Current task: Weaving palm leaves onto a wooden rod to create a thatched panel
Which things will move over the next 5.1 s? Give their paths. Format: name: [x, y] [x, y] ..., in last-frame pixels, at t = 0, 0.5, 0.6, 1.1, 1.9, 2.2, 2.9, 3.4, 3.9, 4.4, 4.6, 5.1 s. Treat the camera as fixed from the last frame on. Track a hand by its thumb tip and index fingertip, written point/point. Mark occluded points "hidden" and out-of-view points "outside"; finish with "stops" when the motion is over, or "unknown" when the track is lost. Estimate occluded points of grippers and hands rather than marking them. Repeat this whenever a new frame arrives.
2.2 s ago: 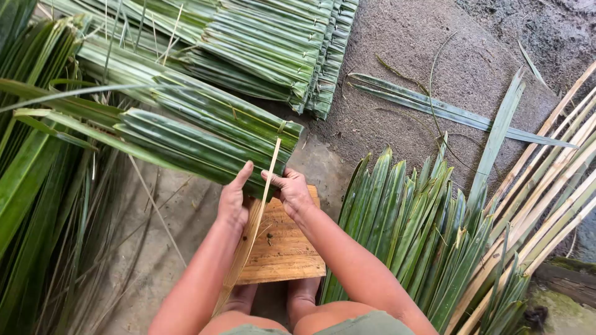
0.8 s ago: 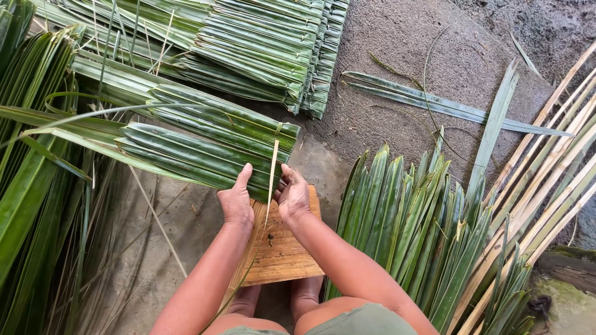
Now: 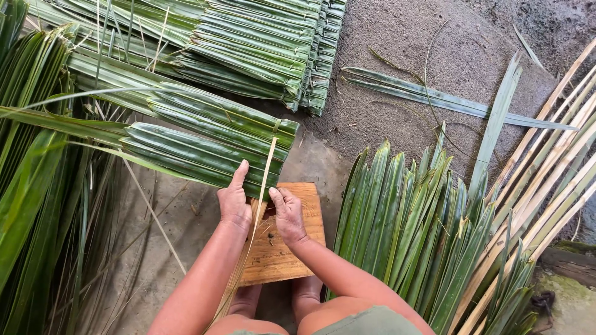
palm-leaf thatch panel on a wooden rod: [214, 138] [215, 135] [214, 136] [219, 134] [216, 129] [215, 127] [214, 123] stops
left hand: [249, 161]/[241, 168] [250, 159]/[242, 166] [252, 159]/[245, 166] [254, 152]/[246, 159] [256, 141]/[246, 155] [255, 139]/[249, 152] [259, 142]/[245, 142] [259, 136]/[248, 148] [264, 138]/[251, 148] [262, 138]/[249, 150] [263, 138]/[252, 148] [263, 138]/[250, 144]
right hand: [275, 187]/[269, 197] [277, 186]/[270, 199] [280, 182]/[272, 195] [280, 178]/[274, 190] [278, 170]/[273, 184] [286, 142]/[284, 147] [274, 151]/[276, 145] [275, 143]/[276, 139] [268, 146]/[273, 138] [268, 145]/[274, 140] [304, 118]/[308, 107] [230, 110]/[233, 106]

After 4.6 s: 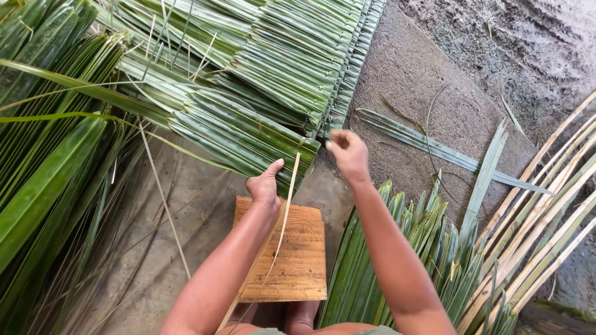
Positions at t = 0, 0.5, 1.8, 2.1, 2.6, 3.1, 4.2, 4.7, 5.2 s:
thin pale stitching strip: [290, 197] [290, 197] [265, 208] [265, 203] [262, 199] [257, 195] [249, 193] stops
right hand: [327, 144]/[331, 135] [259, 128]/[262, 125] [297, 162]/[298, 165] [297, 162]/[298, 165] [295, 161]/[298, 166] [295, 162]/[297, 165] [286, 173]/[285, 177] [292, 169]/[291, 176] [291, 169]/[292, 177]

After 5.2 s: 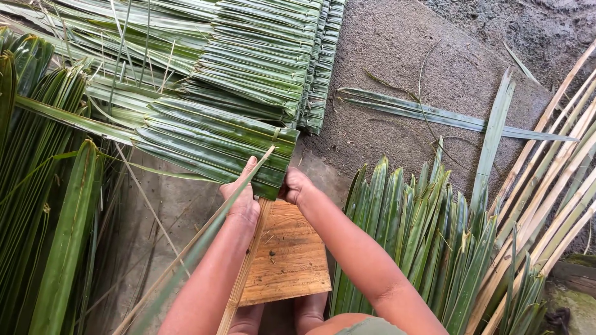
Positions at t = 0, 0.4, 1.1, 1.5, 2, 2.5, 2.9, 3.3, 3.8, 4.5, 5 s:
thin pale stitching strip: [233, 197] [234, 195] [239, 201] [247, 191] [240, 232] [253, 232] [301, 145] [237, 234] [240, 230] [226, 231] [248, 214]
left hand: [258, 147]/[249, 166] [257, 148]/[250, 169] [260, 154]/[244, 173] [261, 160]/[252, 175] [258, 165]/[255, 172] [261, 162]/[261, 177] [247, 154]/[242, 169] [255, 152]/[242, 160] [251, 154]/[242, 161] [263, 170]/[254, 172] [251, 168]/[244, 166]
right hand: [270, 163]/[272, 171] [268, 164]/[272, 172] [286, 177]/[284, 180] [261, 183]/[261, 183] [251, 260]/[244, 259] outside [266, 31]/[262, 25] [228, 146]/[225, 143] [229, 144]/[227, 141] [258, 201]/[254, 192] [242, 256]/[236, 251]

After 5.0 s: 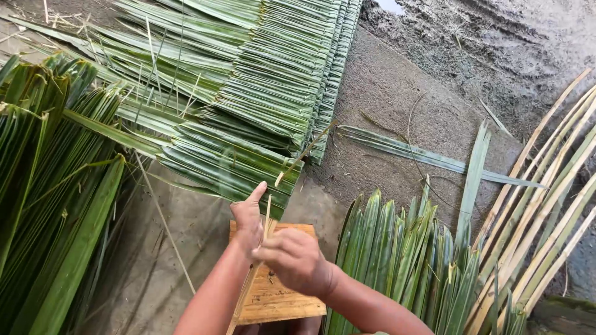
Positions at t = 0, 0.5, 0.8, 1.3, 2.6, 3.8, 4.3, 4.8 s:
thin pale stitching strip: [267, 221] [265, 207] [265, 215] [258, 232] [267, 212] [262, 235] [260, 223] [260, 223]
left hand: [262, 187]/[256, 185] [263, 189]/[254, 192] [265, 184]/[260, 198] [261, 186]/[255, 187] [263, 190]/[254, 205] [260, 185]/[255, 187] [239, 219]/[244, 221] [185, 261]/[192, 249]
right hand: [260, 260]/[255, 254] [262, 217]/[260, 218] [247, 253]/[253, 232] [232, 289]/[232, 282] [246, 215]/[250, 232] [225, 259]/[233, 286] [279, 251]/[286, 196] [357, 330]/[358, 322]

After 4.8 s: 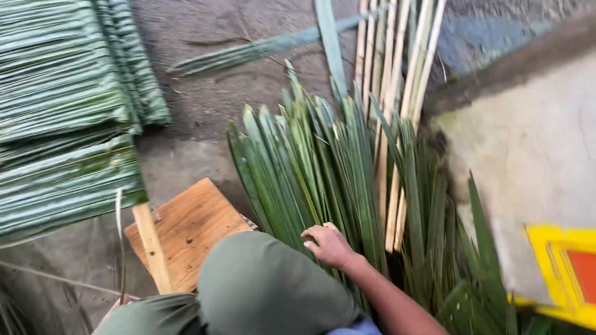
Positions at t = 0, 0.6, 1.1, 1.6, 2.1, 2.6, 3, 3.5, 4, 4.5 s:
long green palm leaf: hidden [300, 176] [297, 181] [339, 165] [382, 189] [239, 185] [236, 182] [230, 182] [233, 185] [261, 188]
left hand: [123, 305]/[124, 289] [152, 267]/[155, 255] [155, 263]/[161, 251] [158, 254]/[166, 242] [193, 237]/[208, 227] [231, 187]/[227, 175] [233, 192]/[228, 172] [228, 197]/[228, 163] [231, 195]/[227, 173] [239, 185]/[225, 162]
right hand: [305, 244]/[304, 237] [292, 214]/[307, 191] [303, 207]/[312, 188] [343, 171]/[342, 156] [354, 157]/[343, 153] [279, 226]/[277, 215] [272, 234]/[276, 197] [278, 234]/[269, 206] [262, 229]/[269, 188] [281, 196]/[280, 201]

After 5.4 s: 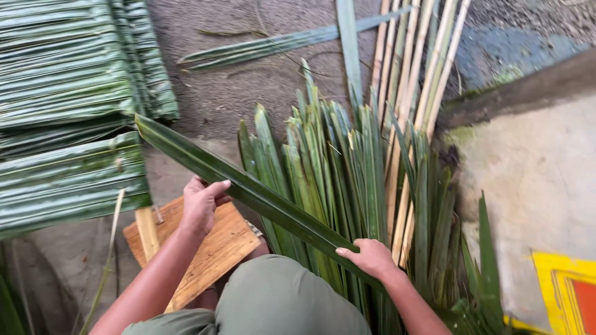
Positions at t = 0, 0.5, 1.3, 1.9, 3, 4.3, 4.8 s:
long green palm leaf: [265, 203] [264, 216] [263, 221] [233, 199] [241, 208] [251, 227] [211, 251]
long green palm leaf: [305, 195] [305, 195] [345, 168] [330, 166] [253, 201] [254, 216] [211, 231]
left hand: [223, 184]/[217, 178] [230, 189]/[225, 186] [229, 184]/[226, 185] [230, 188]/[226, 189] [233, 191]/[226, 188] [223, 223]/[221, 217] [159, 251]/[155, 251]
right hand: [340, 250]/[359, 258] [327, 241]/[330, 240] [343, 151]/[350, 159] [336, 162]/[324, 156] [271, 219]/[272, 216] [299, 218]/[303, 212] [239, 232]/[243, 223]

